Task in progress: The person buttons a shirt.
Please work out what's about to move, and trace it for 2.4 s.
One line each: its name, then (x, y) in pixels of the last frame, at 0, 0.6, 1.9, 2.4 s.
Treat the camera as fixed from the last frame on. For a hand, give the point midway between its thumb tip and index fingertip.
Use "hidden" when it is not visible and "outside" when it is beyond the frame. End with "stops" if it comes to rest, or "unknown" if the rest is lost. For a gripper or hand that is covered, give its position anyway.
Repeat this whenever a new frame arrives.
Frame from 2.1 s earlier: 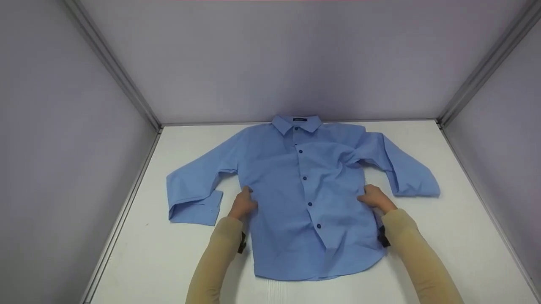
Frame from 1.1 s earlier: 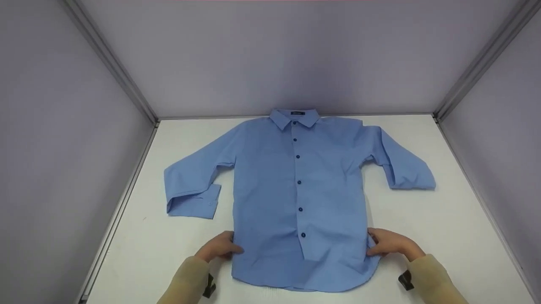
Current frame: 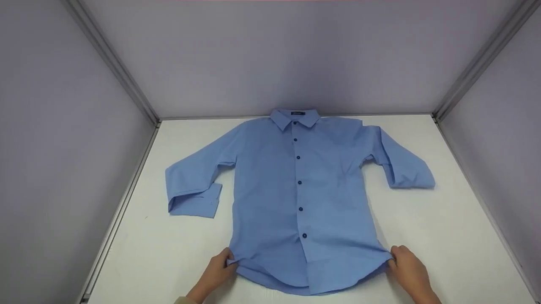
left hand: (234, 263) (235, 270) (272, 250) unknown
right hand: (391, 263) (382, 266) (341, 261) unknown

